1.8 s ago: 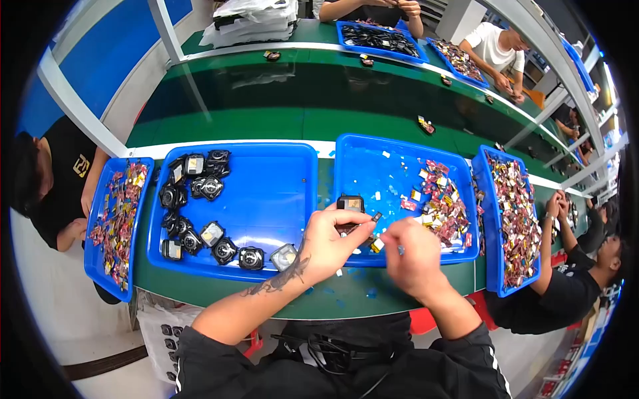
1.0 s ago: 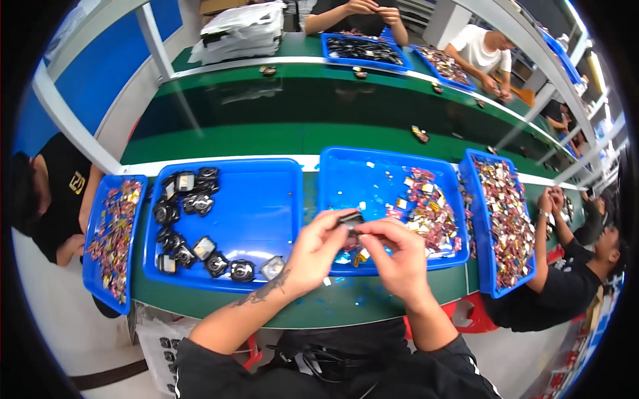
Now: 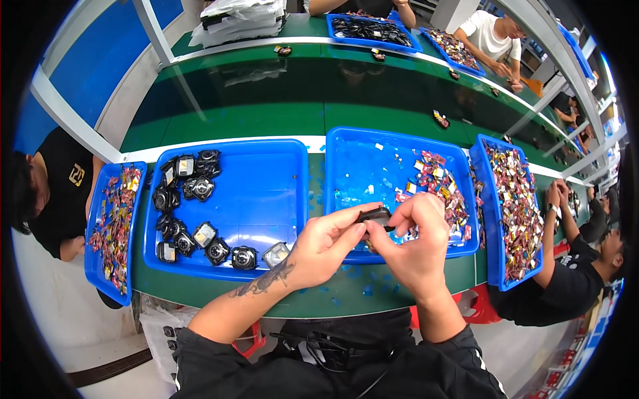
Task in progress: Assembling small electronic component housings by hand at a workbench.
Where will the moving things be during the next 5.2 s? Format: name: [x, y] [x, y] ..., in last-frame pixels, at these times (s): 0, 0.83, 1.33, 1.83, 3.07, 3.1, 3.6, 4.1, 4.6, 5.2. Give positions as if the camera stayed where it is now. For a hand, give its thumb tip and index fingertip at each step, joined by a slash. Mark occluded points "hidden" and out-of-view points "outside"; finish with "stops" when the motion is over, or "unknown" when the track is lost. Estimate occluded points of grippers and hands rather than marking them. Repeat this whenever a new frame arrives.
black square watch housing: [373, 215] [367, 215] [374, 211] [365, 216] [411, 117] stops
red circuit board with battery: [371, 237] [379, 242] [380, 229] [380, 217] [411, 110] stops
black square watch housing: [277, 255] [277, 255] [277, 255] [277, 255] [329, 187] [332, 188] [348, 201] [348, 213] [336, 198] [362, 200]
red circuit board with battery: hidden hidden hidden hidden [359, 210] [366, 209] [374, 224] [378, 236] [366, 230] [362, 223]
left hand: [364, 228]/[377, 204] [363, 234]/[377, 221] [371, 236]/[377, 214] [367, 228]/[356, 181] [348, 200]/[353, 178] [355, 213]/[362, 193] [369, 232]/[366, 223] [373, 244]/[370, 234] [364, 226]/[362, 217] [356, 217]/[362, 185]
right hand: [383, 222]/[394, 220] [391, 235]/[390, 226] [381, 230]/[393, 216] [376, 223]/[390, 193] [371, 219]/[368, 215] [379, 211]/[376, 208] [379, 215]/[375, 212] [387, 233]/[383, 236] [378, 218]/[375, 204] [368, 216]/[368, 205]

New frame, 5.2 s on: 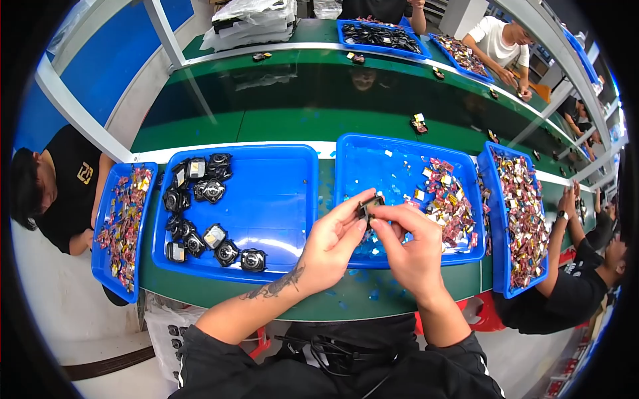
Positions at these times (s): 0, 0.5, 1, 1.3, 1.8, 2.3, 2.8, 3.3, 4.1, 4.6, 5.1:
black square watch housing: [370, 206] [375, 209] [380, 219] [378, 215] [371, 223] [374, 224] [375, 217] [376, 227] [370, 113] [402, 121] [402, 121]
red circuit board with battery: [370, 229] [373, 232] [382, 243] [383, 231] [383, 240] [391, 231] [387, 232] [389, 233] [370, 107] [402, 116] [402, 116]
black square watch housing: [215, 236] [215, 236] [215, 236] [215, 236] [215, 236] [215, 236] [215, 236] [215, 236] [258, 218] [295, 203] [355, 209]
left hand: [365, 223]/[371, 192] [370, 229]/[378, 198] [368, 226]/[378, 194] [362, 224]/[376, 193] [367, 234]/[382, 226] [375, 242]/[379, 236] [377, 243]/[384, 221] [382, 244]/[386, 209] [231, 219]/[223, 200] [297, 199]/[297, 179] [349, 198]/[359, 196]
right hand: [376, 222]/[376, 212] [377, 223]/[380, 218] [381, 229]/[404, 212] [384, 242]/[390, 226] [380, 237]/[385, 228] [396, 238]/[398, 230] [390, 236]/[403, 220] [390, 238]/[403, 214] [375, 120]/[382, 106] [330, 160]/[324, 165] [414, 197]/[421, 194]

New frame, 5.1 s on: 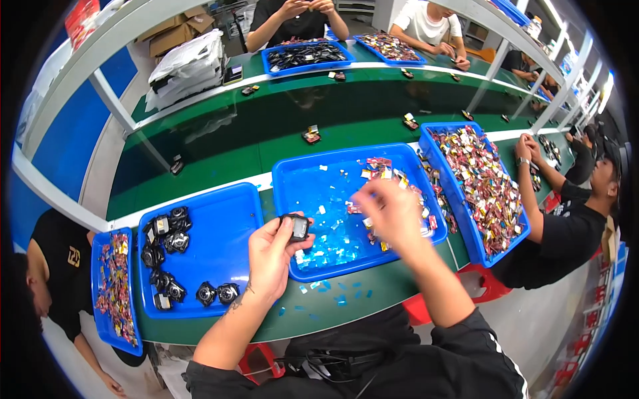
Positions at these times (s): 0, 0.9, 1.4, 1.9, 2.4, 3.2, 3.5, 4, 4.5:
black square watch housing: [295, 228] [300, 233] [295, 232] [302, 225] [309, 225] [319, 232] [312, 223] [323, 245] [319, 230]
red circuit board with battery: hidden [327, 241] [320, 241] [315, 249] [315, 251] [330, 253] [330, 246] [330, 248] [327, 240]
left hand: [290, 220]/[302, 214] [330, 249]/[329, 242] [323, 242]/[329, 241] [307, 238]/[309, 204] [317, 244]/[320, 211] [322, 246]/[321, 208] [317, 245]/[330, 228] [331, 260]/[338, 252] [328, 252]/[333, 224]
right hand: [355, 202]/[363, 196] [331, 233]/[338, 229] [338, 230]/[328, 210] [328, 239]/[323, 229] [324, 234]/[321, 229] [336, 238]/[349, 219] [342, 249]/[344, 235] [345, 258]/[349, 245] [337, 244]/[352, 232]

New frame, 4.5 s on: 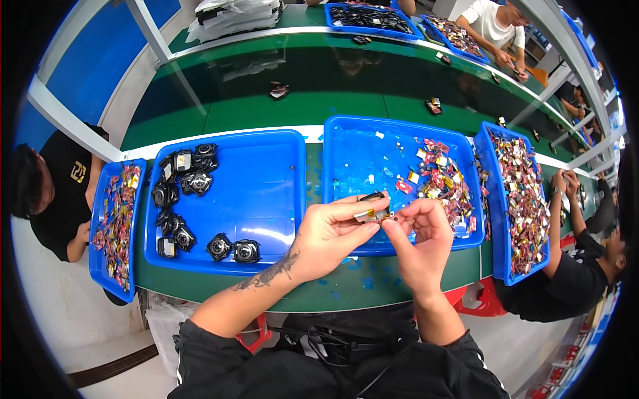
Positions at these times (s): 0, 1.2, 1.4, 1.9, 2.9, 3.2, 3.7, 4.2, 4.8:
black square watch housing: [372, 202] [408, 109] [411, 98] stops
red circuit board with battery: [376, 215] [408, 104] [410, 93] stops
black square watch housing: [246, 251] [249, 245] [252, 236] [264, 199] [347, 213] [337, 203] [342, 199] [352, 201] [358, 197]
red circuit board with battery: hidden [362, 228] [362, 228] [370, 211] [372, 234] [365, 226] [353, 215] hidden hidden
left hand: [373, 229]/[384, 199] [259, 253]/[251, 231] [256, 252]/[248, 229] [255, 197]/[273, 186] [367, 238]/[366, 227] [359, 224]/[361, 215] [347, 202]/[340, 173] [345, 209]/[352, 189] [349, 216]/[359, 191]
right hand: [384, 221]/[403, 213] [375, 116]/[374, 107] [351, 197]/[347, 190] [377, 210]/[380, 203] [378, 222]/[372, 229] [381, 208]/[379, 189] [368, 217]/[363, 205] [367, 209]/[370, 202] [362, 211]/[364, 207]

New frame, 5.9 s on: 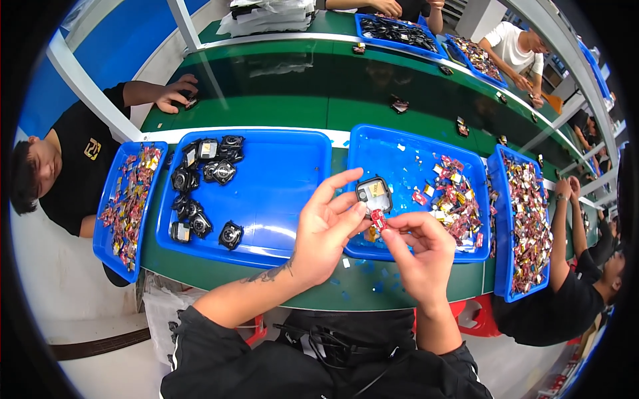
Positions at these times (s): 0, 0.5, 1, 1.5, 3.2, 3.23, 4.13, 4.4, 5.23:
black square watch housing: [374, 195] [378, 210] [379, 226] [388, 213] [433, 75] stops
red circuit board with battery: [377, 220] [386, 235] [377, 235] [384, 208] [422, 74] stops
black square watch housing: hidden hidden hidden hidden [254, 166] [254, 166] [300, 184] [339, 154] [378, 194]
red circuit board with battery: hidden hidden hidden hidden hidden hidden hidden [458, 199] [394, 223]
left hand: [355, 202]/[364, 181] [369, 230]/[385, 214] [369, 241]/[381, 231] [373, 233]/[383, 213] [248, 189]/[246, 155] [250, 195]/[249, 159] [295, 196]/[300, 166] [324, 152]/[346, 149] [387, 198]/[387, 186]
right hand: [382, 237]/[392, 217] [402, 245]/[403, 231] [397, 242]/[401, 235] [386, 233]/[404, 208] [428, 103]/[431, 102] [440, 106]/[441, 104] [467, 178]/[467, 169] [462, 195]/[461, 186] [401, 209]/[397, 200]

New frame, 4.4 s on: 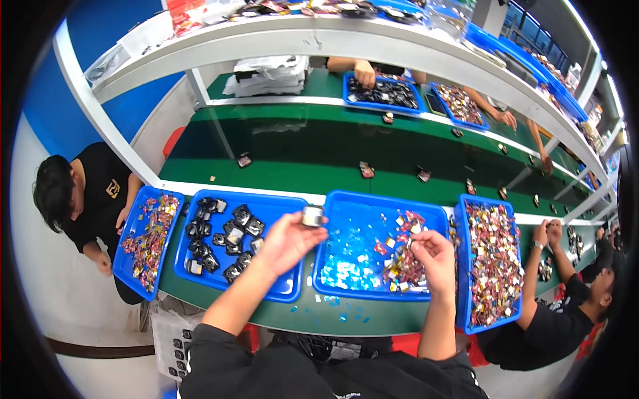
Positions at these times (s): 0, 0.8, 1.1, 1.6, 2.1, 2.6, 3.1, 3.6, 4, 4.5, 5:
black square watch housing: [313, 216] [342, 247] [335, 236] [333, 237] [337, 250] [330, 244] [330, 244] [329, 243] [328, 242] [330, 245] [331, 248]
red circuit board with battery: [409, 249] [352, 270] stops
left hand: [300, 216]/[319, 213] [349, 251]/[351, 240] [339, 235]/[341, 226] [351, 261]/[351, 252] [353, 270]/[352, 261] [348, 269]/[345, 263] [347, 270]/[345, 263] [346, 269]/[344, 262] stops
right hand: [413, 246]/[413, 238] [358, 259]/[354, 252] [355, 256]/[354, 250] [358, 256]/[360, 249] [366, 258]/[363, 266] [359, 261]/[356, 264] [356, 261]/[355, 266] [360, 251]/[353, 261] [354, 263]/[356, 264] [357, 257]/[352, 265] [351, 251]/[350, 258]

